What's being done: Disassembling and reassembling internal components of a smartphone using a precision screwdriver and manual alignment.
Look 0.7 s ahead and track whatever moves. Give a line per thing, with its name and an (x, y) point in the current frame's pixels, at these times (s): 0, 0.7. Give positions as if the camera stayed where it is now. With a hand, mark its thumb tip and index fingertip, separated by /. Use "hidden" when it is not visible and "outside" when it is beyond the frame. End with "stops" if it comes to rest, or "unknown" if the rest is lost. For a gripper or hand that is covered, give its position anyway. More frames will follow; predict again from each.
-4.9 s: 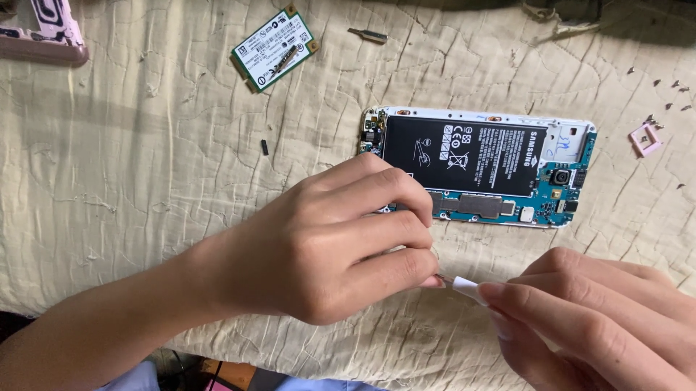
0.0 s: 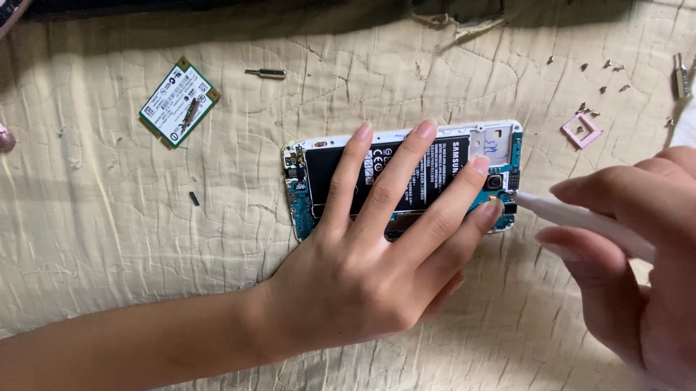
white precision screwdriver: (587, 223) (587, 238)

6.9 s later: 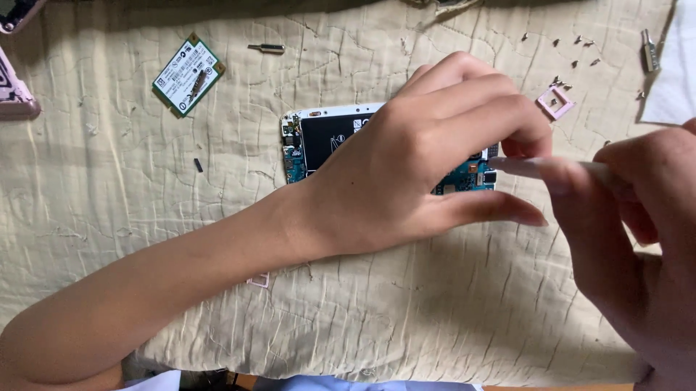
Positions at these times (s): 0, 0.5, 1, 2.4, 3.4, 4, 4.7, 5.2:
white precision screwdriver: (555, 186) (566, 185) (574, 173) (525, 177) (552, 170) (537, 173) (552, 185) (546, 198)
left hand: (548, 229)/(527, 168) (524, 191)/(569, 185) (565, 248)/(532, 194) (493, 87)/(531, 54) (514, 121)/(539, 122) (531, 131)/(547, 133) (522, 154)/(556, 164) (517, 213)/(565, 177)

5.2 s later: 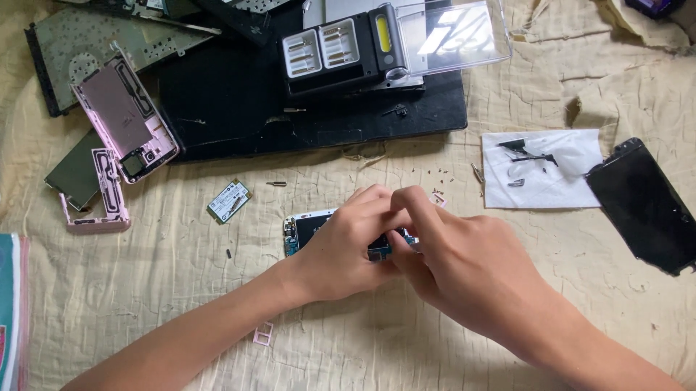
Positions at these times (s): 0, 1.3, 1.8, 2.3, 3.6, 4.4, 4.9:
white precision screwdriver: (416, 245) (386, 210) (388, 210) (385, 205) (449, 233) (433, 228) (472, 219)
pink L-shaped phone frame piece: (109, 195) (109, 195) (109, 195) (109, 195) (124, 242) (365, 186) (371, 156)
left hand: (410, 257)/(422, 234) (396, 233)/(405, 227) (398, 232)/(396, 237) (387, 239)/(399, 221) (133, 203)/(91, 216) (300, 162)/(294, 181) (294, 164)/(286, 187)

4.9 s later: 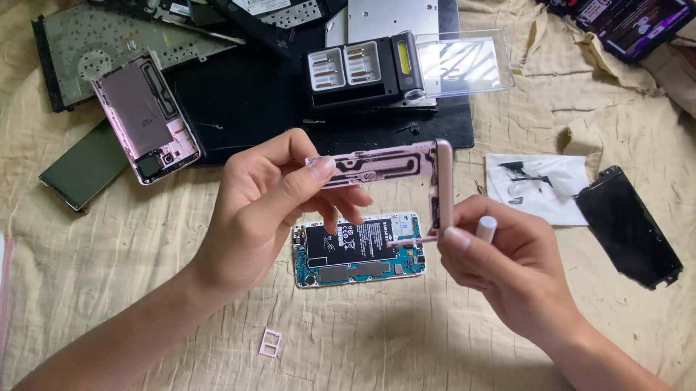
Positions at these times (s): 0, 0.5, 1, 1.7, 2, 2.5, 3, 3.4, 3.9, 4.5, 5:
white precision screwdriver: (485, 231) (508, 198) (448, 240) (403, 276) (408, 276) (408, 275) (402, 282) (401, 281) (401, 284) (398, 298) (400, 300)
pink L-shaped phone frame piece: (391, 168) (410, 245) (398, 311) (338, 266) (336, 269) (340, 267) (331, 271) stops
left hand: (332, 171)/(319, 193) (380, 293)/(381, 310) (402, 294)/(401, 281) (319, 267)/(315, 206) (296, 258)/(305, 218) (314, 290)/(311, 214) (302, 294)/(304, 216) (303, 293)/(304, 217) (302, 292)/(306, 219) (304, 293)/(306, 216) (312, 288)/(306, 218)
right hand: (450, 236)/(447, 245) (499, 196)/(489, 224) (442, 238)/(419, 251) (388, 276)/(380, 250) (393, 276)/(382, 250) (403, 276)/(387, 251) (392, 284)/(376, 252) (390, 287)/(374, 251) (394, 287)/(373, 251) (390, 293)/(368, 269) (392, 300)/(363, 269)

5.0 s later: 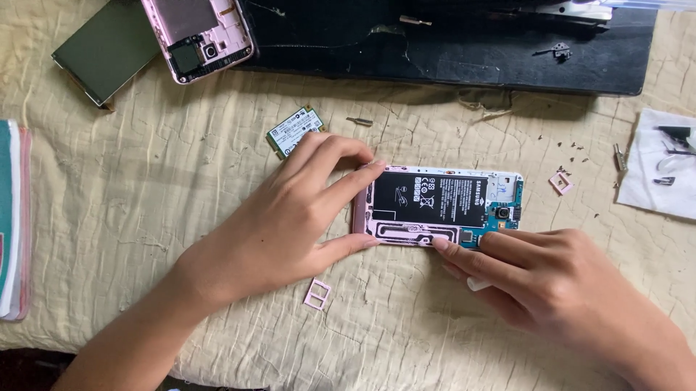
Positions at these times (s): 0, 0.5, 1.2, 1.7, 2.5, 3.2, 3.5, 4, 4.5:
white precision screwdriver: (480, 283) (481, 281) (495, 291) (484, 281) (479, 289) (474, 291) hidden hidden hidden
left hand: (373, 249)/(380, 163) (373, 250)/(378, 167) (392, 247)/(377, 167) (392, 245)/(378, 165) (389, 248)/(387, 171) (390, 248)/(383, 166) (391, 248)/(385, 165) (391, 253)/(384, 166) (319, 147)/(320, 115)
right hand: (467, 280)/(439, 238) (468, 274)/(440, 241) (482, 285)/(458, 238) (481, 276)/(459, 232) (460, 290)/(450, 243) (466, 291)/(452, 245) (470, 286)/(456, 247) (496, 284)/(453, 244) (492, 281)/(458, 257)

